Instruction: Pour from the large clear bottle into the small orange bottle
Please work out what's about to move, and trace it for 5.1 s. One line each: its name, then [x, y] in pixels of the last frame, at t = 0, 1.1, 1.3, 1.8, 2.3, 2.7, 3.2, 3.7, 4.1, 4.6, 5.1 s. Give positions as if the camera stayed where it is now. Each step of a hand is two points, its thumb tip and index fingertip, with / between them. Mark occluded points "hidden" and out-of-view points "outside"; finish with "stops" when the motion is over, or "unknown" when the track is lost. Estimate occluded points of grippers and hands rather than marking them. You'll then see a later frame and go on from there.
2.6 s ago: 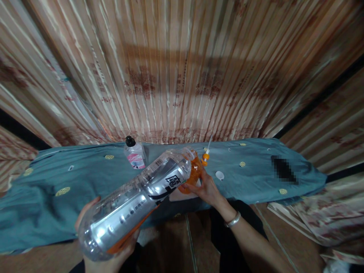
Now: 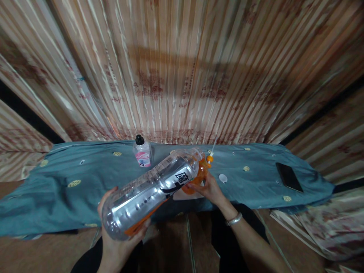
left hand: [146, 212]/[114, 188] [143, 213]/[111, 189] stops

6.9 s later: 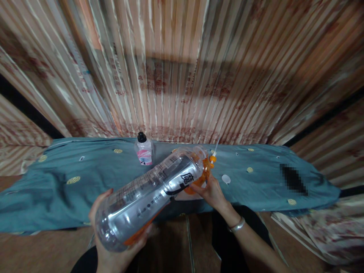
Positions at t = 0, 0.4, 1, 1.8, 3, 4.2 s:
large clear bottle with silver label: [149, 197] [150, 196] [150, 196] [151, 196] [153, 195] [154, 190]
left hand: [147, 219]/[105, 193] [147, 216]/[108, 190] [148, 217]/[108, 190] [148, 217]/[108, 191] [149, 215]/[109, 189] [150, 209]/[114, 184]

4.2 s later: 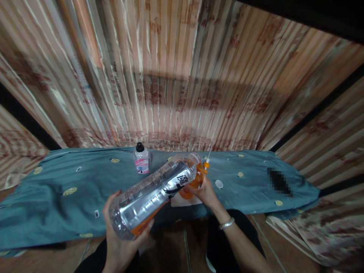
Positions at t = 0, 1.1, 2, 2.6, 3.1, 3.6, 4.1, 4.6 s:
large clear bottle with silver label: [154, 195] [154, 196] [154, 192] [158, 189] stops
left hand: [149, 213]/[117, 190] [149, 216]/[119, 194] [150, 213]/[122, 193] [154, 207]/[128, 188] stops

